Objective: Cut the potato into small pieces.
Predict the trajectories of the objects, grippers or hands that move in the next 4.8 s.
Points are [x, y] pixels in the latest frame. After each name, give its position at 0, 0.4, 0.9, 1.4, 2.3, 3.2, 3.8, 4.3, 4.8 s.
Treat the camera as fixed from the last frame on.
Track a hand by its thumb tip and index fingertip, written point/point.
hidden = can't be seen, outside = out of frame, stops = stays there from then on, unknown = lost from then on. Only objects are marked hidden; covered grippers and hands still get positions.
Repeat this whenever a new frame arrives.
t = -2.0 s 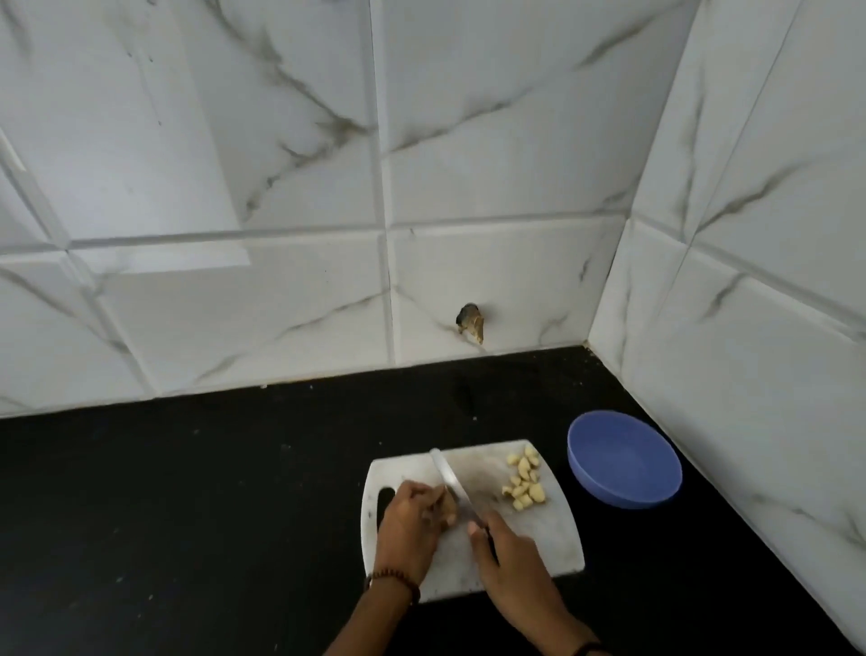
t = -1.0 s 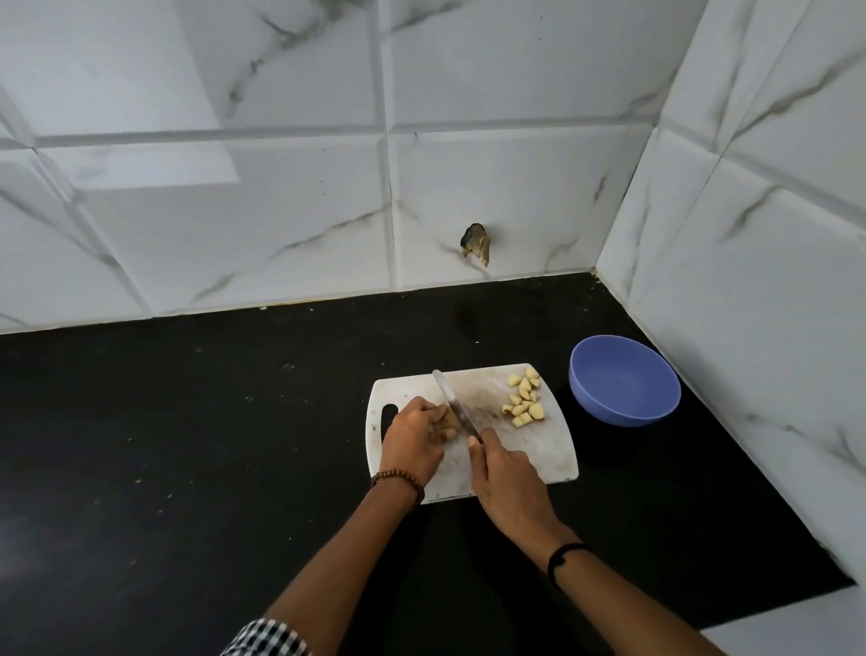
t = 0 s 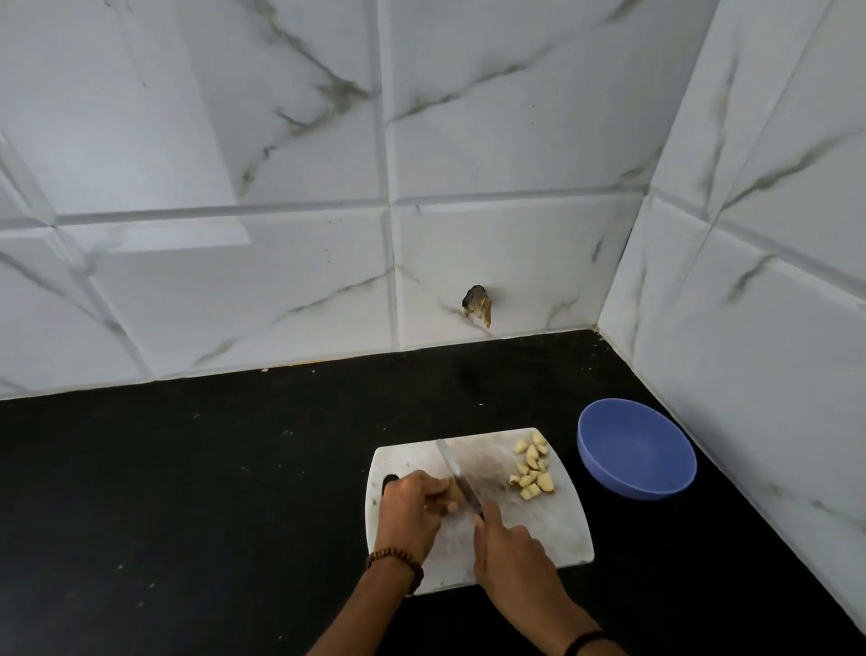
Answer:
small kitchen knife with black handle: [465, 488] [465, 485] [466, 491] [458, 484] [477, 516] [510, 536] [503, 515] [476, 497] [468, 491]
left hand: [447, 498]/[452, 485] [446, 495]/[455, 486] [449, 494]/[461, 491] [433, 496]/[448, 498] [443, 488]/[472, 465] [453, 488]/[460, 463] [462, 502]/[460, 483] [464, 508]/[460, 494] [462, 499]/[463, 494]
right hand: [469, 517]/[477, 498] [469, 510]/[475, 495] [468, 522]/[480, 506] [460, 505]/[464, 489] [487, 555]/[491, 515] [539, 575]/[537, 552] [509, 530]/[512, 541] [477, 508]/[477, 515] [469, 507]/[468, 505]

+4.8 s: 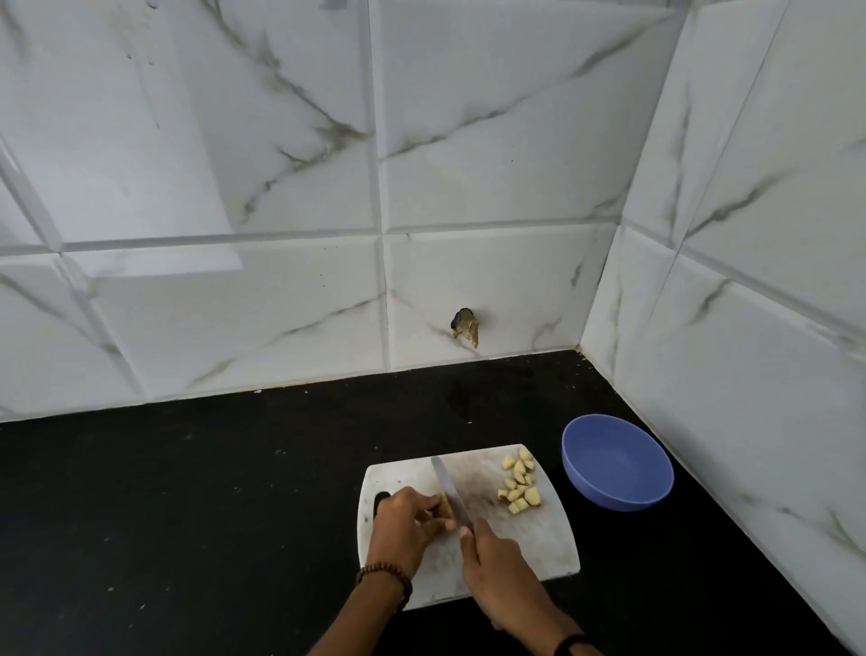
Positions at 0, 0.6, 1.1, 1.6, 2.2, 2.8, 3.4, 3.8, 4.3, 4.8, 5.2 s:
small kitchen knife with black handle: [457, 505] [458, 503] [459, 501] [461, 498] [458, 498] [457, 497] [461, 529] [470, 542] [488, 561] [499, 571] [508, 553]
potato: [440, 509] [442, 507] [445, 505] [446, 504] [446, 504] [447, 507] [451, 507] stops
left hand: [452, 512]/[452, 507] [449, 510]/[445, 503] [451, 507]/[451, 501] [451, 507]/[452, 503] [452, 501]/[450, 498] [452, 500]/[454, 495] [447, 503]/[452, 497] [450, 511]/[452, 506] [451, 518]/[459, 491] stops
right hand: [459, 520]/[457, 519] [460, 517]/[459, 518] [462, 515]/[459, 516] [461, 512]/[462, 500] [455, 521]/[467, 495] [456, 523]/[465, 494] [454, 567]/[466, 542] [479, 591]/[483, 566] [510, 613]/[508, 593] [523, 612]/[524, 599] [524, 579]/[526, 595]

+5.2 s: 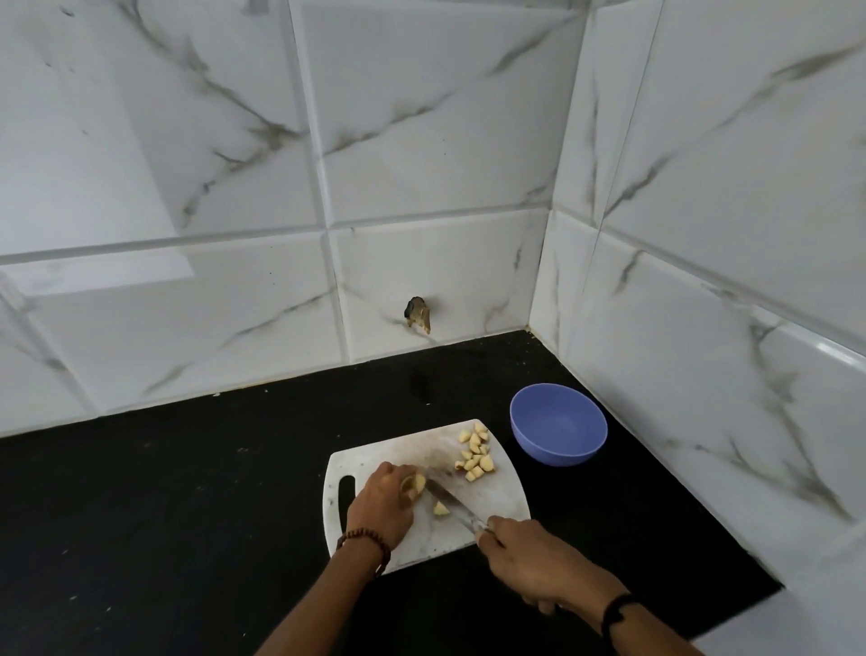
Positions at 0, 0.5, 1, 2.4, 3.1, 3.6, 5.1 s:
small kitchen knife with black handle: [460, 510] [463, 481] [457, 470] [454, 483] [447, 483] [467, 503] [484, 491]
potato: [413, 484] [419, 478] [405, 477] [405, 477] [405, 477] hidden [447, 484]
left hand: [413, 487]/[417, 462] [438, 483]/[439, 473] [455, 484]/[458, 478] [440, 477]/[449, 472] [441, 478]/[449, 476] [442, 476]/[448, 474] [456, 497]/[454, 469]
right hand: [473, 529]/[478, 545] [466, 494]/[467, 512] [459, 482]/[461, 505] [454, 500]/[449, 515] [445, 521]/[451, 507] [480, 538]/[482, 540] [491, 502]/[491, 526]

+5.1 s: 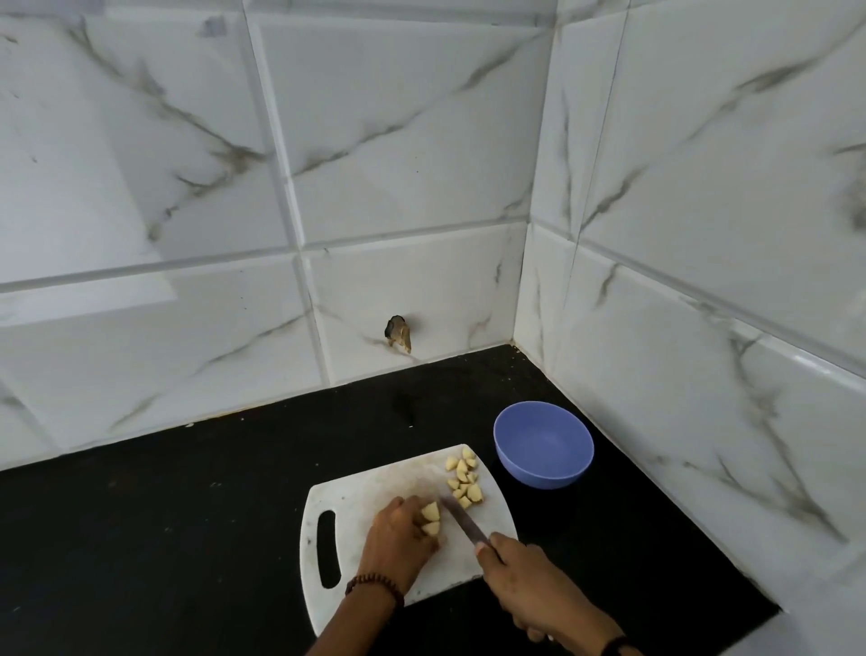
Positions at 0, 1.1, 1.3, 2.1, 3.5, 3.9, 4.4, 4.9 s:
small kitchen knife with black handle: [465, 522] [439, 497] [433, 499] [445, 491] [430, 515] [431, 517] [429, 520] [452, 551]
left hand: [438, 528]/[436, 497] [436, 500]/[439, 492] [433, 503]/[434, 498] [427, 517]/[437, 498] [427, 517]/[429, 513] [425, 515]/[424, 516] [421, 518]/[424, 513] [421, 522]/[424, 519]
right hand: [472, 534]/[473, 560] [445, 514]/[442, 532] [440, 515]/[438, 536] [430, 528]/[439, 515] [436, 534]/[435, 546] [438, 538]/[447, 533] [435, 564]/[443, 540] [470, 599]/[473, 597]

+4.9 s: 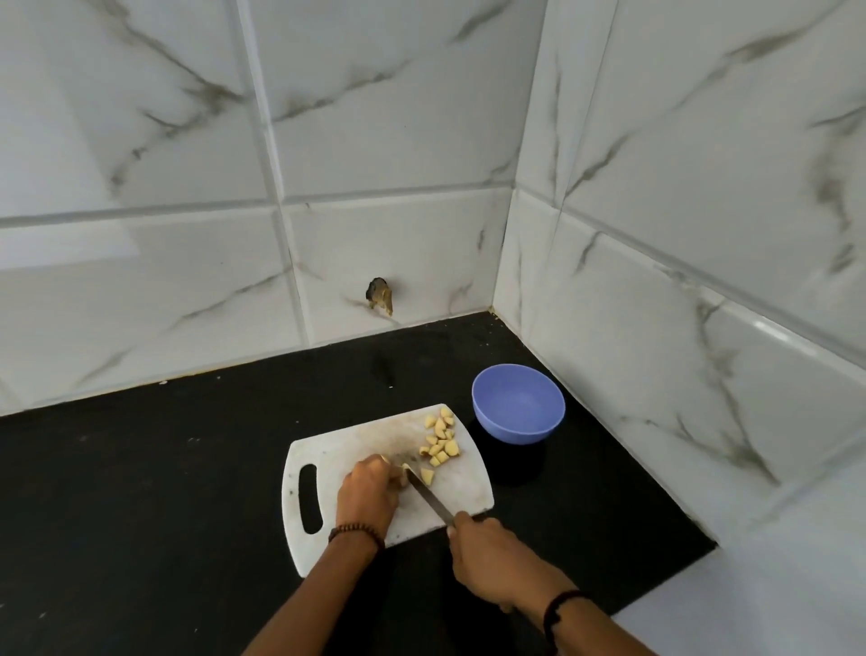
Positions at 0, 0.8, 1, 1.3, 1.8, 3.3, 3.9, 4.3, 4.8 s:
small kitchen knife with black handle: [432, 499] [444, 470] [442, 448] [433, 424] [437, 416] [419, 435] [420, 450] [420, 457] [416, 457]
potato: [402, 473] [409, 473] [412, 464] [368, 446] stops
left hand: [402, 474]/[405, 471] [413, 471]/[415, 454] [417, 466]/[419, 450] [419, 467]/[425, 454] [420, 448]/[429, 442] [407, 478]/[419, 465] [419, 467]/[427, 468] [416, 473]/[424, 475] [416, 472]/[423, 478]
right hand: [448, 541]/[450, 540] [442, 495]/[454, 508] [431, 485]/[440, 473] [421, 467]/[433, 440] [427, 450]/[445, 422] [411, 472]/[424, 444] [427, 465]/[422, 473] [426, 472]/[421, 473] [417, 509]/[431, 464]

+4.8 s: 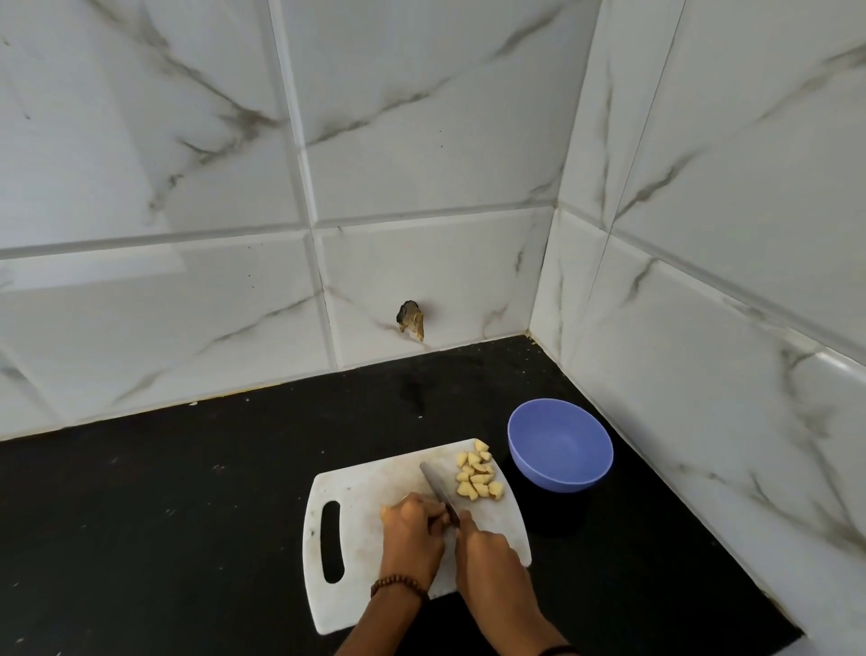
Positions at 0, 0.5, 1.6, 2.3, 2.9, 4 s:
small kitchen knife with black handle: [445, 500] [468, 537] [458, 495] [449, 462] [410, 472] [442, 505]
potato: [387, 511] [387, 511] [387, 511] [393, 504] [398, 498] [422, 505]
left hand: [445, 518]/[453, 525] [443, 512]/[452, 513] [444, 520]/[454, 510] [443, 489]/[453, 478] [415, 501]/[418, 496] [428, 509]/[428, 497]
right hand: [445, 563]/[462, 509] [492, 593]/[490, 529] [460, 531]/[465, 520] [446, 497]/[453, 478] [415, 503]/[422, 493] [445, 530]/[443, 514]

